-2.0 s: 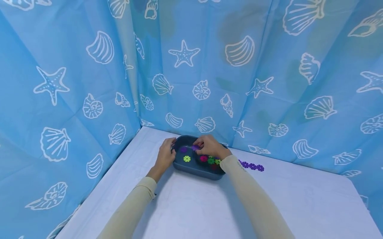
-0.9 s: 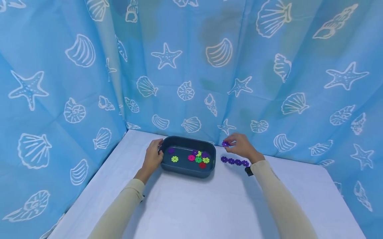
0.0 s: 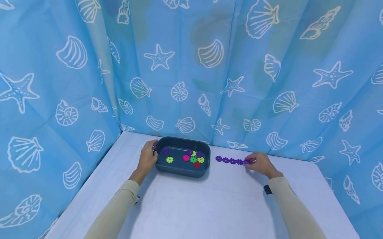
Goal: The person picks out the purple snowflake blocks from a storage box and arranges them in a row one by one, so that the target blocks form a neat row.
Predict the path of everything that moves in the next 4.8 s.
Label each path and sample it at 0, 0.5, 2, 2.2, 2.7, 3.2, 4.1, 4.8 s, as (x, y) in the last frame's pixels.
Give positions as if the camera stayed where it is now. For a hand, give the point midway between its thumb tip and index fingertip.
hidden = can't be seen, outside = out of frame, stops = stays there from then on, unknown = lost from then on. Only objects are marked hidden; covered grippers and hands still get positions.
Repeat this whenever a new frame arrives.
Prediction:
right hand: (245, 161) (246, 162) (232, 145) (220, 139) (192, 137) (186, 147) (188, 152) (188, 151)

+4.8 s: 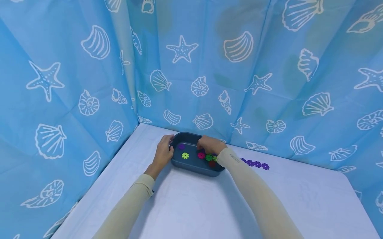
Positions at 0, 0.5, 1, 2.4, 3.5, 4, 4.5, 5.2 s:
purple snowflake block: hidden (200, 150) (200, 140) (258, 148) (273, 168) stops
right hand: (204, 149) (202, 153) (200, 141) (257, 148) (272, 167) (272, 167) (272, 166) (244, 139)

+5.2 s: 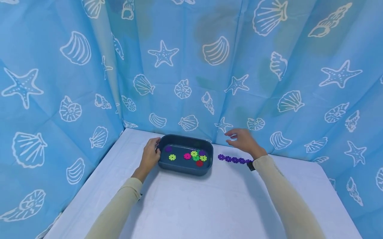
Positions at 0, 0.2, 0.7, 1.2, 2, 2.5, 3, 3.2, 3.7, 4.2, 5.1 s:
purple snowflake block: (203, 153) (203, 153) (203, 153) hidden hidden hidden hidden hidden (197, 152) (198, 145) (235, 145)
right hand: (227, 138) (214, 135) (196, 143) (200, 147) (200, 154) (200, 155) (199, 156) (197, 155) (196, 153) (200, 145) (236, 145)

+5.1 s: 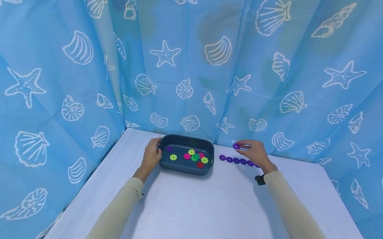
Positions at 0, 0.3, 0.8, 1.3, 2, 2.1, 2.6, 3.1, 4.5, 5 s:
purple snowflake block: (236, 146) (253, 153) (266, 164) stops
right hand: (238, 146) (254, 153) (266, 163) (266, 165) (265, 164) (264, 164) (246, 145) (208, 136) (191, 153) (192, 155)

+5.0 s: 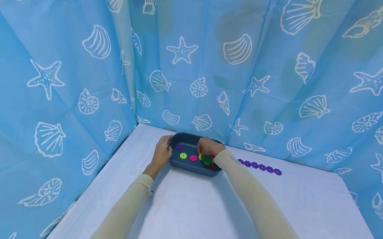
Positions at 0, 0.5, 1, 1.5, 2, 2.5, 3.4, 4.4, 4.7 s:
purple snowflake block: hidden hidden hidden (199, 157) (198, 148) (213, 139) (271, 157) (287, 174) (287, 174)
yellow-green snowflake block: (200, 157) (201, 166) stops
right hand: (203, 156) (202, 153) (201, 155) (201, 156) (199, 148) (214, 140) (269, 157) (285, 173) (285, 173)

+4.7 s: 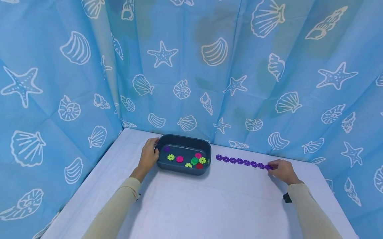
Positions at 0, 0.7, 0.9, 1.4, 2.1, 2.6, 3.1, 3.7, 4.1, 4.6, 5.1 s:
purple snowflake block: hidden hidden hidden hidden hidden hidden hidden (179, 156) (178, 155) (179, 149) (191, 135)
right hand: (268, 167) (233, 135) (211, 132) (184, 145) (181, 156) (186, 155) (180, 156) (181, 157) (180, 152) (180, 147) (194, 133)

